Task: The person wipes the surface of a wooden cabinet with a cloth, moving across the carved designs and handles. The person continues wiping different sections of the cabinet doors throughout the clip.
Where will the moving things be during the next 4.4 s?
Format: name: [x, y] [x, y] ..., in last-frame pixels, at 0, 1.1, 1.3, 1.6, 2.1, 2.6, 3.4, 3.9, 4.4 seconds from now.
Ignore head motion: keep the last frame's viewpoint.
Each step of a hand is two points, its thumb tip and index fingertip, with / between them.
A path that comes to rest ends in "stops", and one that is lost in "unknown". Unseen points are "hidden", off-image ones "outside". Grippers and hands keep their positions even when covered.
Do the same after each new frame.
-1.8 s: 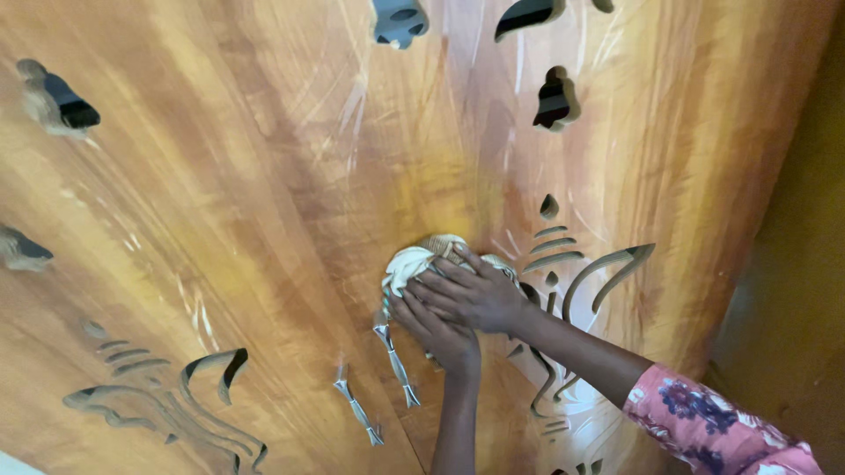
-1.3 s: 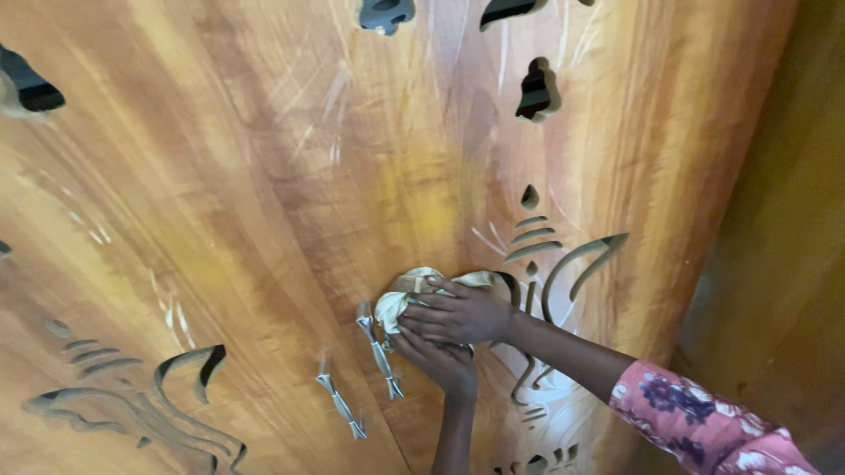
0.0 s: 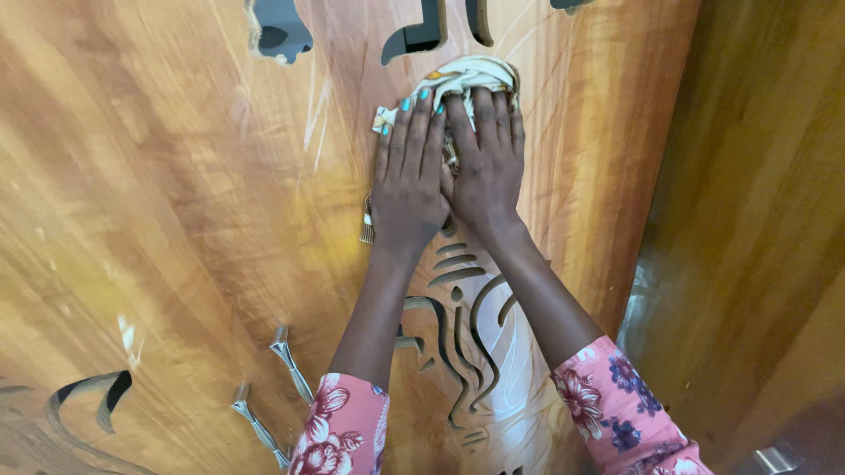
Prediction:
patterned white cloth: [449, 119] [399, 116] [321, 113] [185, 131] [311, 85] [464, 133] [461, 247] [471, 206] [476, 119]
left hand: [437, 159]/[434, 111] [376, 163]/[385, 114] [300, 164]/[297, 111] [185, 187]/[167, 134] [300, 137]/[280, 72] [443, 171]/[449, 117] [443, 283]/[453, 240] [451, 241]/[465, 198] [460, 159]/[465, 103]
right hand: [436, 153]/[455, 97] [382, 162]/[403, 90] [311, 162]/[321, 94] [190, 182]/[180, 122] [307, 128]/[312, 63] [453, 167]/[478, 117] [454, 284]/[473, 241] [468, 235]/[485, 190] [473, 160]/[494, 104]

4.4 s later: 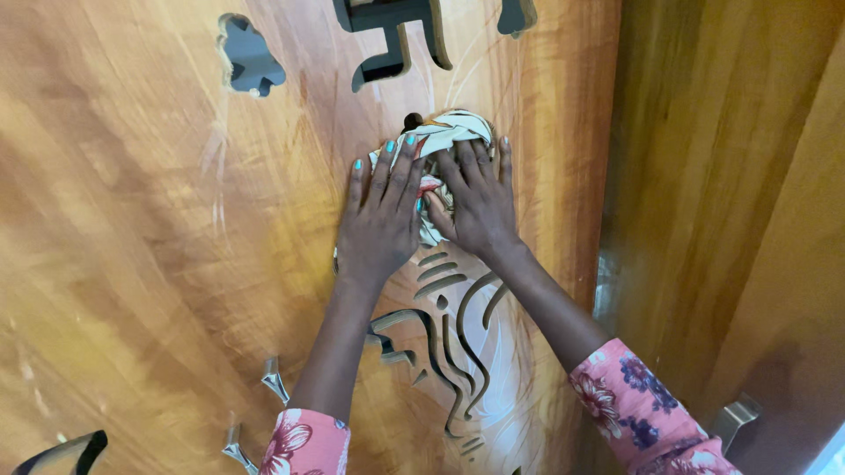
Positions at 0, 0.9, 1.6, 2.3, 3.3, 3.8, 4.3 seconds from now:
patterned white cloth: [429, 165] [507, 138] [588, 69] [657, 88] [608, 250] [511, 187] [619, 97]
left hand: [416, 204]/[417, 152] [485, 183]/[484, 135] [575, 110]/[575, 60] [641, 116]/[651, 67] [587, 265]/[608, 229] [509, 220]/[500, 172] [604, 124]/[606, 76]
right hand: [429, 202]/[446, 150] [493, 174]/[511, 121] [576, 109]/[601, 61] [644, 113]/[675, 71] [591, 270]/[625, 240] [501, 226]/[524, 177] [597, 127]/[639, 76]

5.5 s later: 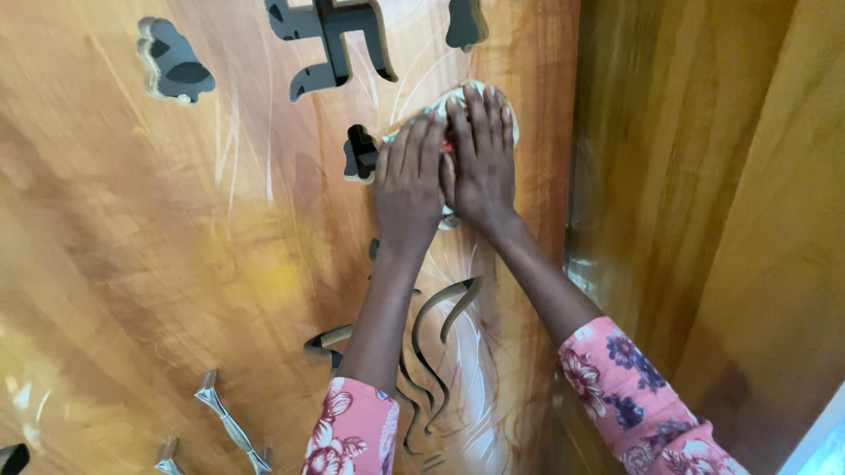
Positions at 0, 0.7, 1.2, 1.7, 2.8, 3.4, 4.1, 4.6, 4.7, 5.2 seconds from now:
patterned white cloth: [449, 139] [474, 154] [488, 214] [462, 98] [562, 152] [425, 223] [507, 118] [500, 107] [490, 92] [483, 77]
left hand: [444, 157]/[437, 119] [477, 187]/[460, 140] [492, 239]/[478, 196] [467, 125]/[445, 67] [569, 177]/[566, 127] [428, 244]/[417, 198] [509, 141]/[496, 89] [491, 133]/[494, 74] [476, 114]/[482, 56] [475, 95]/[470, 37]
right hand: [445, 151]/[454, 99] [473, 179]/[479, 131] [488, 231]/[491, 191] [459, 117]/[462, 63] [562, 168]/[580, 128] [432, 243]/[432, 195] [507, 142]/[518, 87] [504, 130]/[514, 71] [495, 113]/[500, 52] [491, 96]/[494, 40]

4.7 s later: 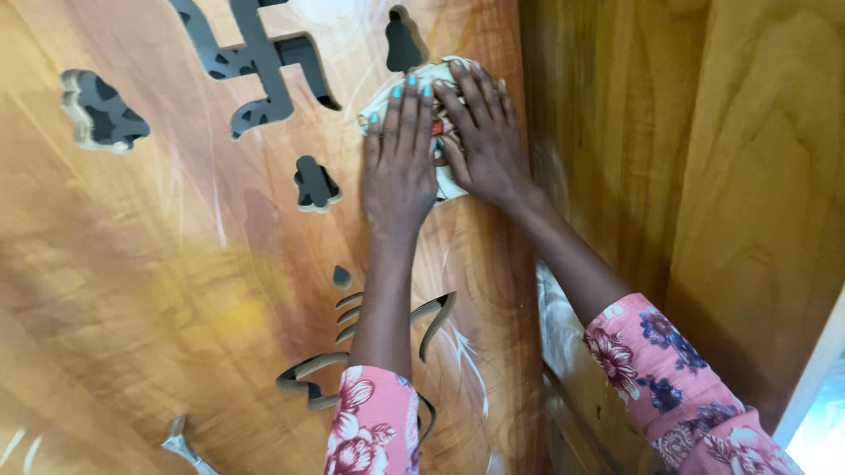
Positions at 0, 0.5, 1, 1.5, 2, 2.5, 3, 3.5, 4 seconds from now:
patterned white cloth: [436, 121] [427, 108] [517, 121] [545, 223] [417, 219] [410, 153] [409, 160] [253, 173] outside
left hand: [425, 143]/[423, 89] [422, 126]/[410, 72] [507, 143]/[503, 94] [535, 240]/[543, 198] [415, 237]/[405, 194] [407, 177]/[391, 127] [394, 183]/[392, 134] [258, 198]/[230, 147] outside
right hand: [443, 141]/[441, 85] [437, 126]/[433, 74] [522, 143]/[530, 97] [546, 239]/[562, 205] [428, 237]/[429, 196] [418, 173]/[420, 125] [415, 183]/[419, 133] [264, 191]/[260, 139] outside

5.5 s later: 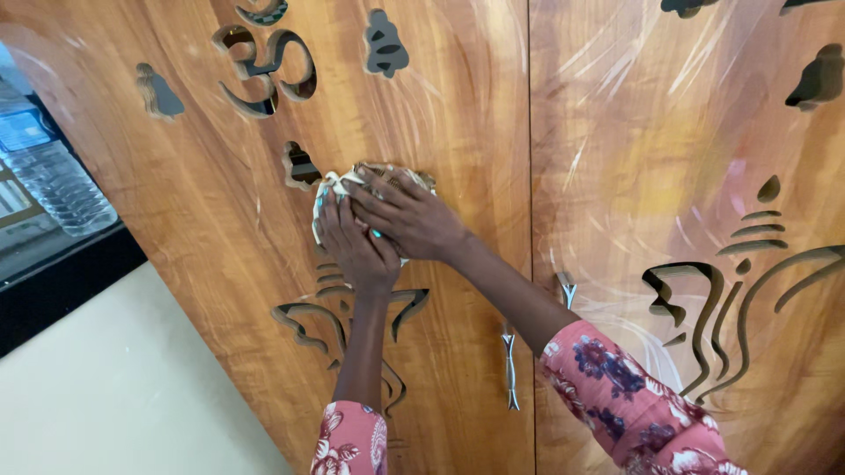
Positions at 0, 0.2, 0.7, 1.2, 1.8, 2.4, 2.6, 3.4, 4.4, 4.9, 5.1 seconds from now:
patterned white cloth: [363, 208] [381, 159] [393, 242] [441, 203] [449, 213] [408, 103] [401, 123] [395, 245] [549, 149] [553, 257] [549, 280]
left hand: [372, 225]/[342, 191] [387, 181]/[361, 139] [403, 254]/[373, 222] [451, 225]/[425, 192] [454, 226]/[433, 190] [407, 121]/[380, 76] [395, 138]/[370, 98] [388, 263]/[363, 228] [556, 172]/[519, 122] [543, 280]/[541, 245] [542, 301]/[542, 267]
right hand: [373, 234]/[347, 199] [388, 187]/[370, 139] [399, 266]/[378, 229] [448, 233]/[430, 200] [455, 232]/[439, 198] [410, 123]/[396, 73] [400, 142]/[386, 97] [387, 267]/[373, 237] [546, 177]/[540, 129] [545, 283]/[553, 243] [544, 310]/[552, 269]

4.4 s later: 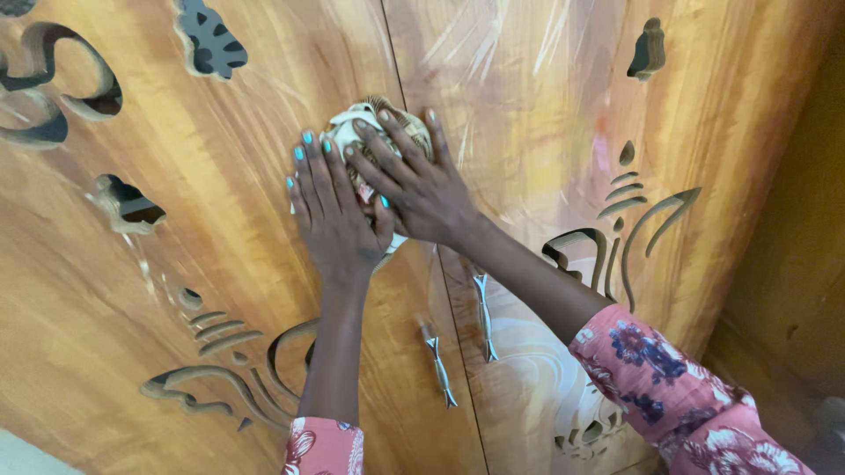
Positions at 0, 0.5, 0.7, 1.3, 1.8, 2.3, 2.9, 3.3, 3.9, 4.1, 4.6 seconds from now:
patterned white cloth: [366, 169] [408, 273] [411, 295] [409, 337] [359, 379] [346, 359] [223, 334] [42, 289] outside outside outside
left hand: [378, 193]/[324, 145] [402, 300]/[393, 264] [408, 319]/[400, 285] [403, 356]/[393, 332] [329, 405]/[328, 388] [318, 392]/[312, 366] [286, 405]/[259, 392] [28, 413]/outside outside outside outside
right hand: [372, 198]/[352, 149] [407, 300]/[405, 258] [413, 325]/[412, 283] [409, 357]/[406, 321] [330, 402]/[332, 375] [329, 375]/[335, 349] [203, 366]/[178, 328] [5, 320]/outside outside outside outside

